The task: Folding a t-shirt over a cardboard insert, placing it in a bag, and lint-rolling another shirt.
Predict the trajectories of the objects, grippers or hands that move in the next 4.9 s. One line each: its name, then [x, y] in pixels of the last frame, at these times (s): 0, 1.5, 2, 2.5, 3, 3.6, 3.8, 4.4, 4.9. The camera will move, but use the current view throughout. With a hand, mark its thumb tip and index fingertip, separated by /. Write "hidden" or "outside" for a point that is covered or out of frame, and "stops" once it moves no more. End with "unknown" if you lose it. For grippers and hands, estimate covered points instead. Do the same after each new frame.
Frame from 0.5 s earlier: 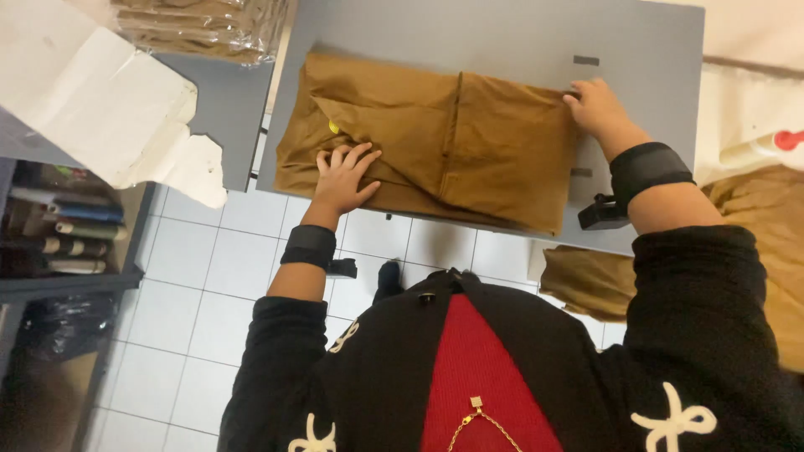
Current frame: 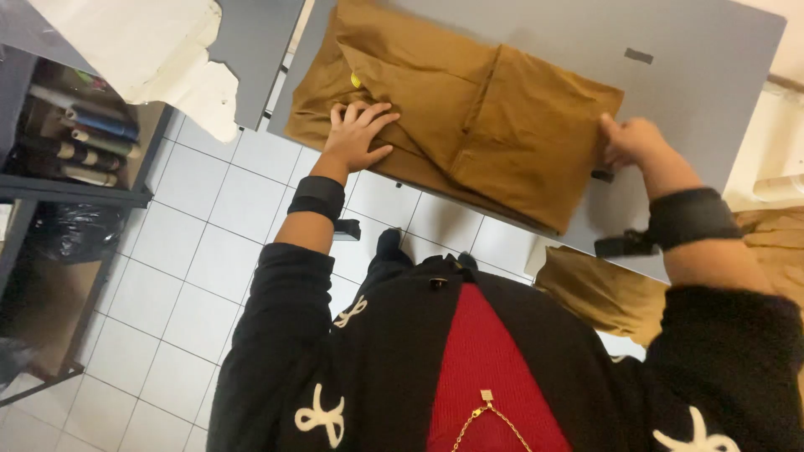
brown t-shirt with green logo: [455, 119] [484, 95] [472, 102] [465, 95] [515, 96] [491, 97] [481, 100] [468, 112] [451, 124]
left hand: [390, 152]/[395, 117] [383, 160]/[394, 134] [381, 159]/[390, 133] [379, 149]/[387, 112] [383, 142]/[390, 117] [404, 120]/[398, 110] [393, 123]/[388, 109] [376, 134]/[369, 126] [362, 136]/[352, 126]
right hand: [602, 121]/[610, 151] [451, 98]/[464, 59] [407, 219]/[405, 152] [514, 116]/[511, 125] [653, 50]/[657, 62] [520, 180]/[539, 174] [513, 181]/[534, 170] [508, 200]/[522, 194] [487, 203]/[506, 193]

